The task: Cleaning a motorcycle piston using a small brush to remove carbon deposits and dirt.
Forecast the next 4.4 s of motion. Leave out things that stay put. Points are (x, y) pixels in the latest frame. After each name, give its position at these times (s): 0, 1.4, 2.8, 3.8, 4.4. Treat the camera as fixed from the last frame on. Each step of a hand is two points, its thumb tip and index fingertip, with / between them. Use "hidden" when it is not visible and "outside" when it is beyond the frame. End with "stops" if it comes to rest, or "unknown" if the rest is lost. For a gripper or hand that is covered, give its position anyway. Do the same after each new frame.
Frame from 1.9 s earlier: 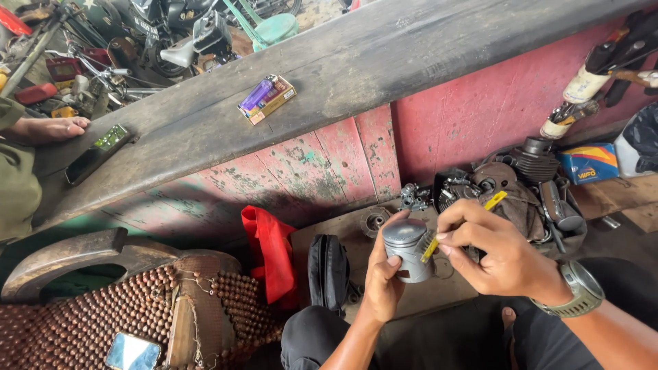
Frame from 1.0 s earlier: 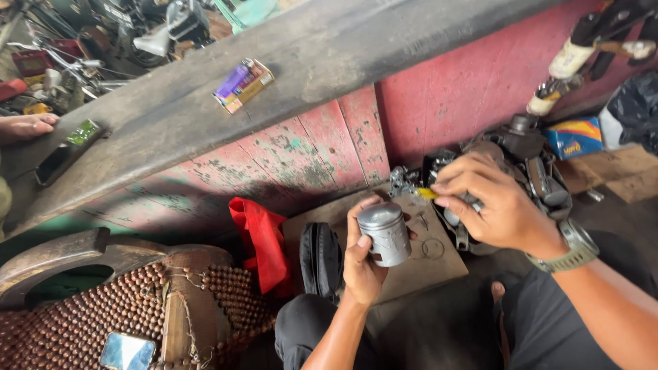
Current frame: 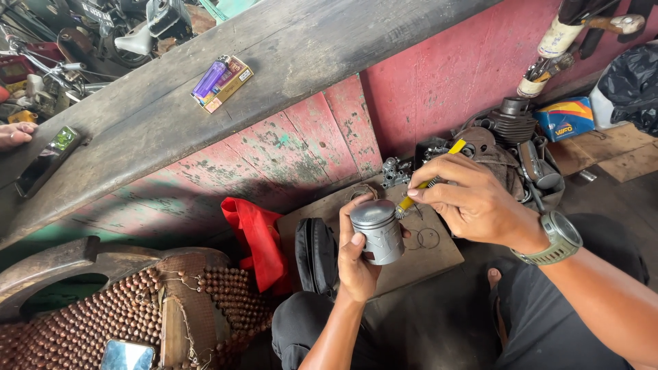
silver metal piston: (377, 231) (376, 226) (380, 223) (376, 217) (376, 218)
small yellow-handled brush: (430, 179) (438, 178) (445, 169) (449, 183) (443, 203)
left hand: (359, 239)/(370, 195) (367, 232)/(356, 194) (408, 245)/(370, 193) (403, 232)/(367, 192) (399, 229)/(368, 194)
right hand: (419, 193)/(419, 204) (424, 191)/(422, 209) (433, 182)/(433, 196) (436, 203)/(425, 218) (424, 222)/(411, 234)

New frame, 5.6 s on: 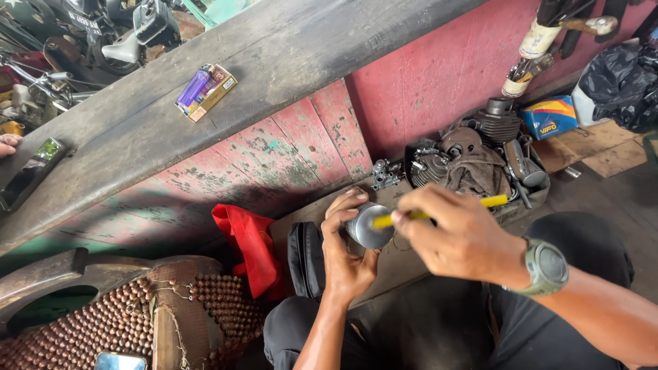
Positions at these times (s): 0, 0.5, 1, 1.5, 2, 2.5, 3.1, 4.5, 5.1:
silver metal piston: (369, 225) (369, 225) (355, 226) (376, 229) (364, 228) (369, 228) (368, 226) (359, 226) (361, 227)
small yellow-handled brush: (434, 212) (437, 211) (431, 207) (431, 213) (438, 202) (432, 206) (436, 196) (430, 212) (435, 202)
left hand: (390, 228)/(359, 214) (385, 226)/(360, 214) (374, 222)/(343, 214) (390, 226)/(367, 217) (382, 225)/(353, 217) (383, 228)/(360, 216) (388, 227)/(365, 216) (377, 234)/(354, 205) (376, 224)/(355, 206)
right hand: (406, 222)/(407, 234) (408, 219)/(410, 229) (412, 214)/(414, 228) (408, 220)/(410, 237) (414, 209)/(416, 222) (400, 222)/(404, 216) (403, 210)/(411, 212) (393, 230)/(402, 232) (397, 210)/(411, 219)

